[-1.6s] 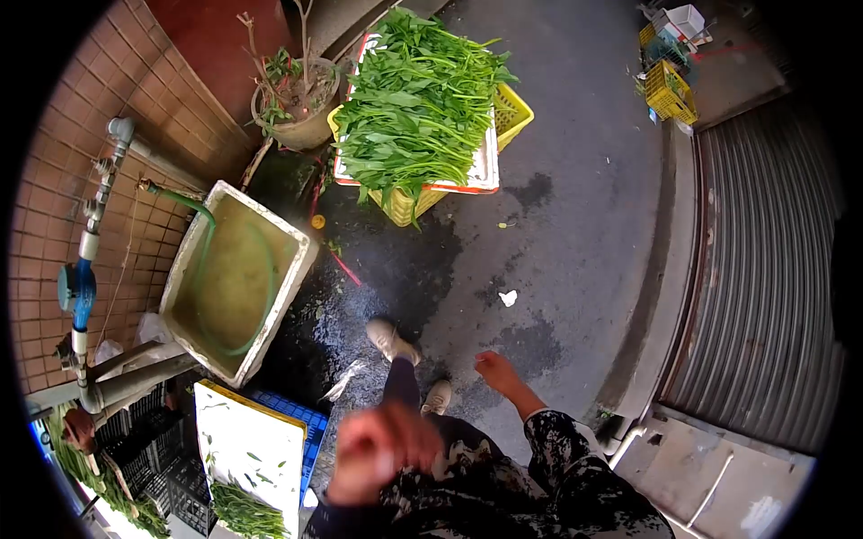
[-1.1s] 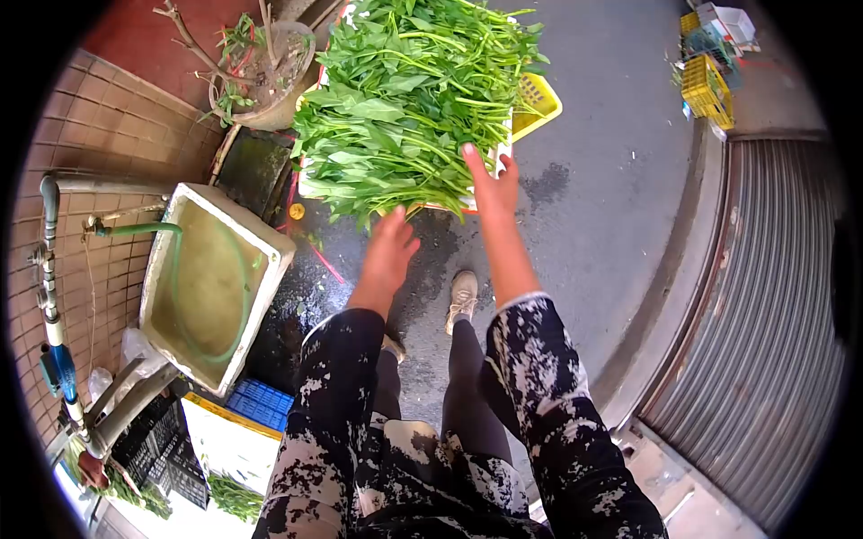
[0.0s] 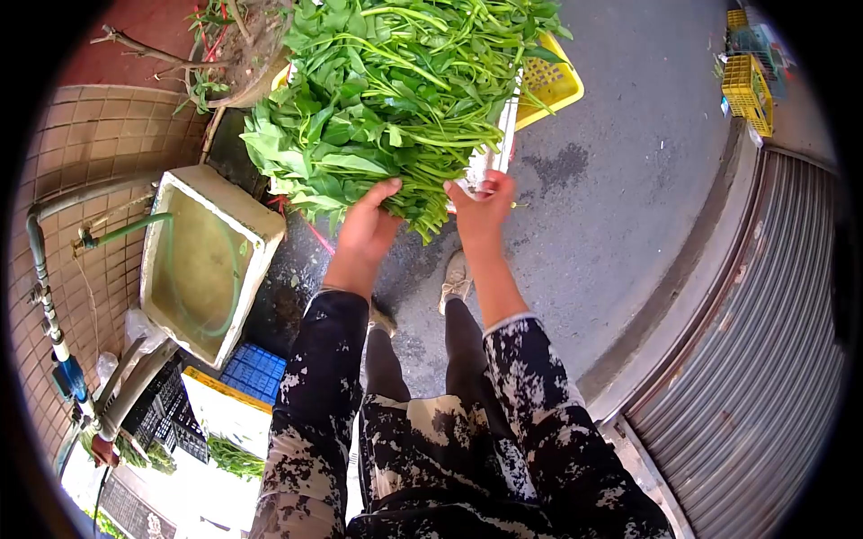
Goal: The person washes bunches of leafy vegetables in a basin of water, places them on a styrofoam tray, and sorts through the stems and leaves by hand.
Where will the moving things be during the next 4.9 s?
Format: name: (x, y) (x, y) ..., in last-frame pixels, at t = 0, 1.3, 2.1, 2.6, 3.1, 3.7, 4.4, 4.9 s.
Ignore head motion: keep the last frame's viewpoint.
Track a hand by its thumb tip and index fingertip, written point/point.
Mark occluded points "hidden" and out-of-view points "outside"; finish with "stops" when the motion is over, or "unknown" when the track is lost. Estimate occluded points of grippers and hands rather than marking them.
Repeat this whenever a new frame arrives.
bunch of water spinach: (357, 168) (333, 200) (333, 213) (335, 211) (336, 205) (331, 215) (343, 223) (344, 210)
left hand: (394, 180)/(396, 167) (364, 212)/(378, 194) (354, 231)/(374, 211) (359, 233)/(375, 214) (359, 242)/(378, 223) (346, 247)/(364, 224) (345, 252)/(359, 237) (347, 245)/(367, 228)
right hand: (453, 183)/(480, 168) (402, 178)/(407, 155) (408, 148)/(407, 144) (497, 197)/(510, 190) (393, 232)/(412, 198) (362, 249)/(389, 211) (380, 195)/(376, 181) (395, 213)/(399, 203)

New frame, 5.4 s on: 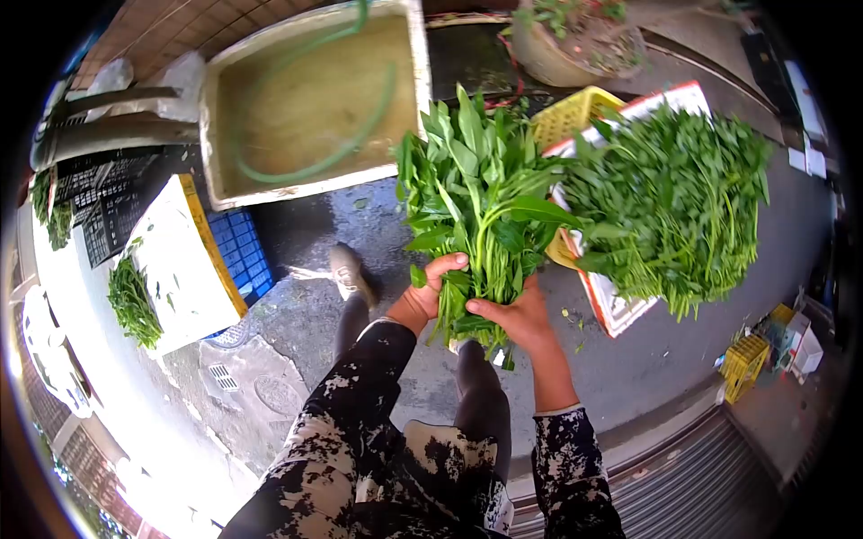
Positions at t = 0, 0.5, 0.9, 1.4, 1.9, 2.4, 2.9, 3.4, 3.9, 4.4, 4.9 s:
bunch of water spinach: (480, 209) (284, 126) (293, 121) (307, 128) (284, 126) (297, 123) (289, 122) (230, 162) (123, 283) (118, 319) (113, 316)
left hand: (461, 253)/(485, 251) (274, 123)/(291, 133) (287, 125)/(295, 132) (294, 163)/(296, 165) (246, 129)/(256, 142) (289, 120)/(306, 131) (292, 120)/(302, 127) (238, 162)/(252, 158) (129, 310)/(134, 287) (133, 330)/(130, 324) (134, 334)/(125, 322)
right hand: (472, 299)/(503, 252) (310, 128)/(327, 139) (314, 121)/(331, 136) (340, 138)/(342, 146) (328, 97)/(358, 117) (306, 120)/(311, 135) (313, 104)/(302, 126) (261, 158)/(260, 167) (145, 303)/(155, 281) (130, 329)/(138, 307) (134, 336)/(135, 311)

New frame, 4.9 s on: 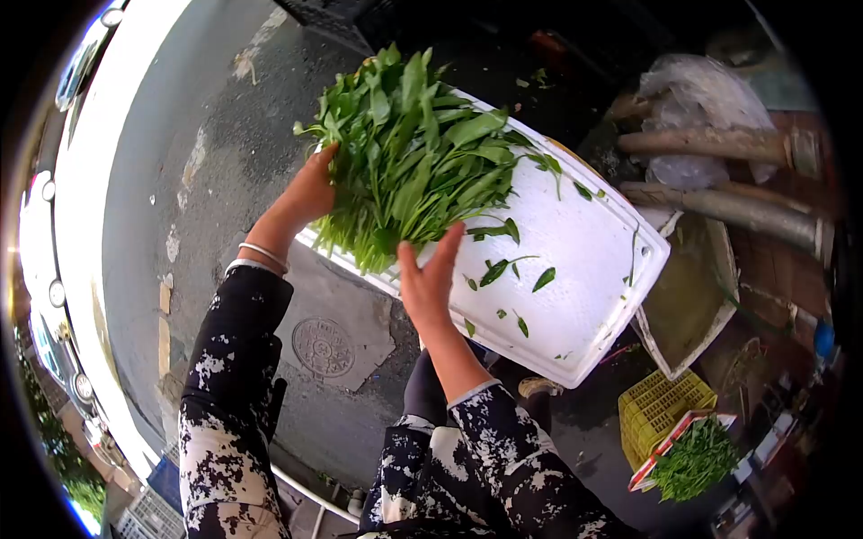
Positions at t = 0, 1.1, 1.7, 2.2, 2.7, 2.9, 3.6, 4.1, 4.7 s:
bunch of water spinach: (405, 162) (545, 288) stops
bunch of water spinach: hidden (678, 465) (684, 458) (688, 466) (680, 483) (676, 483) (676, 471) stops
left hand: (350, 203)/(332, 152) (637, 453)/(637, 443) (679, 471)/(677, 464) (685, 473)/(686, 473) (682, 499)/(670, 496) (678, 490)/(674, 490) (672, 483)/(673, 472) (682, 489)/(676, 486) (682, 486)/(677, 487)
right hand: (404, 243)/(460, 222) (637, 493)/(632, 492) (682, 480)/(679, 480) (687, 487)/(684, 489) (665, 513)/(664, 510) (676, 503)/(675, 499) (682, 487)/(681, 488) (669, 497)/(670, 498) (677, 497)/(673, 495)

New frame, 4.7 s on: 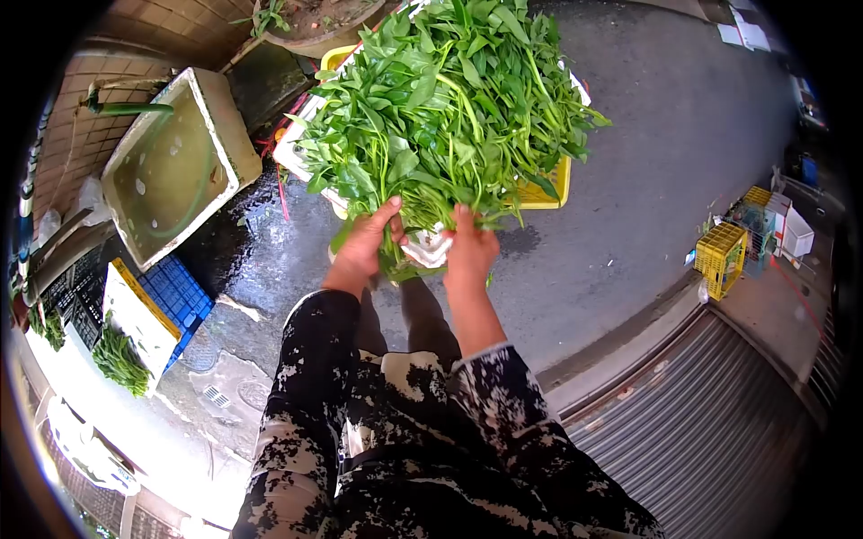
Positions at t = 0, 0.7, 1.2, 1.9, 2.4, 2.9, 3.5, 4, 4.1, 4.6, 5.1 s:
bunch of water spinach: (380, 195) (385, 209) (367, 207) (383, 201) (388, 194) (369, 194) (370, 202) (352, 188) (351, 180) (386, 162) (380, 169)
left hand: (397, 200)/(397, 212) (405, 213)/(407, 216) (396, 228)/(393, 227) (398, 206)/(408, 207) (390, 209)/(403, 204) (379, 212)/(402, 206) (374, 214)/(392, 207) (366, 221)/(382, 202) (361, 223)/(381, 199) (421, 188)/(431, 176) (415, 196)/(437, 176)
right hand: (465, 205)/(458, 212) (398, 238)/(413, 229) (479, 126)/(488, 119) (461, 208)/(460, 209) (461, 200)/(458, 213) (492, 270)/(493, 273) (416, 232)/(415, 228) (466, 330)/(493, 299) (471, 291)/(497, 268) (467, 178)/(476, 161) (467, 138)/(472, 128)

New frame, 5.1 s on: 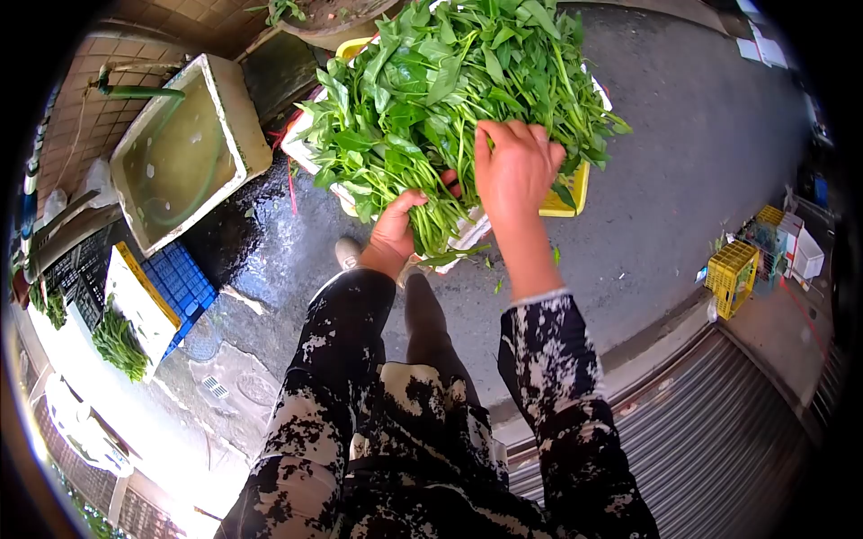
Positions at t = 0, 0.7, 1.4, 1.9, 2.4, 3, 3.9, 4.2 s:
bunch of water spinach: (391, 164) (376, 176) (395, 155) (400, 160) (399, 163) (368, 169) (367, 170) (375, 163)
left hand: (426, 194)/(450, 174) (409, 207)/(435, 187) (473, 159)/(468, 169) (448, 168)/(451, 172) (434, 181)/(436, 179) (368, 195)/(385, 190) (372, 192)/(402, 188) (380, 184)/(418, 180)
right hand: (485, 134)/(490, 124) (454, 191)/(461, 192) (465, 241)/(477, 240) (499, 302)/(513, 294) (460, 207)/(457, 211) (446, 193)/(455, 209) (435, 179)/(438, 181) (460, 218)/(465, 211)

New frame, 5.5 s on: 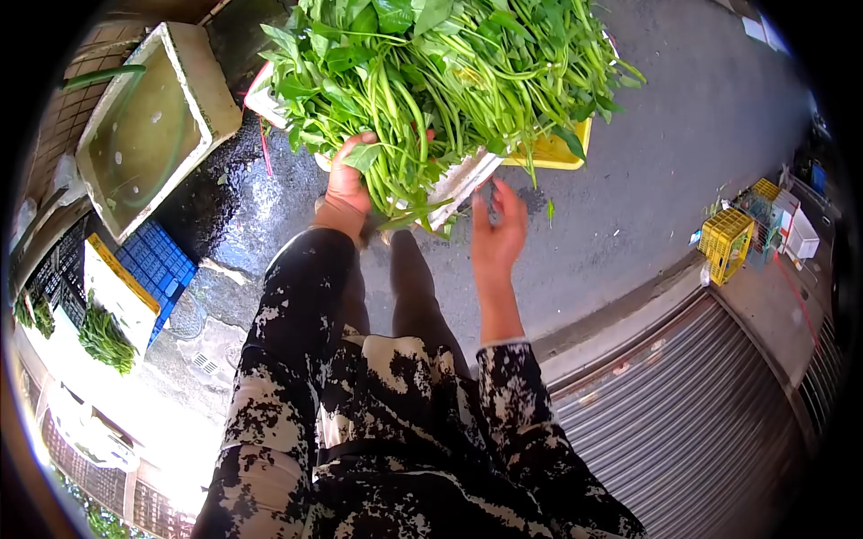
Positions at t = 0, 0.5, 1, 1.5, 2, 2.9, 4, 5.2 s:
bunch of water spinach: (367, 115) (366, 116) (364, 108) (361, 82) (366, 97) (361, 95) (380, 90) (365, 92)
left hand: (369, 132)/(410, 120) (353, 130)/(365, 130) (359, 129)/(379, 131) (298, 159)/(355, 137) (369, 134)/(398, 120) (351, 135)/(385, 114) (370, 114)/(409, 106) (346, 123)/(393, 108)
right hand: (471, 199)/(496, 182) (437, 163)/(445, 154) (428, 294)/(427, 289) (345, 143)/(346, 127) (456, 124)/(473, 119) (449, 166)/(456, 155) (440, 166)/(439, 154) (435, 141)/(433, 142)

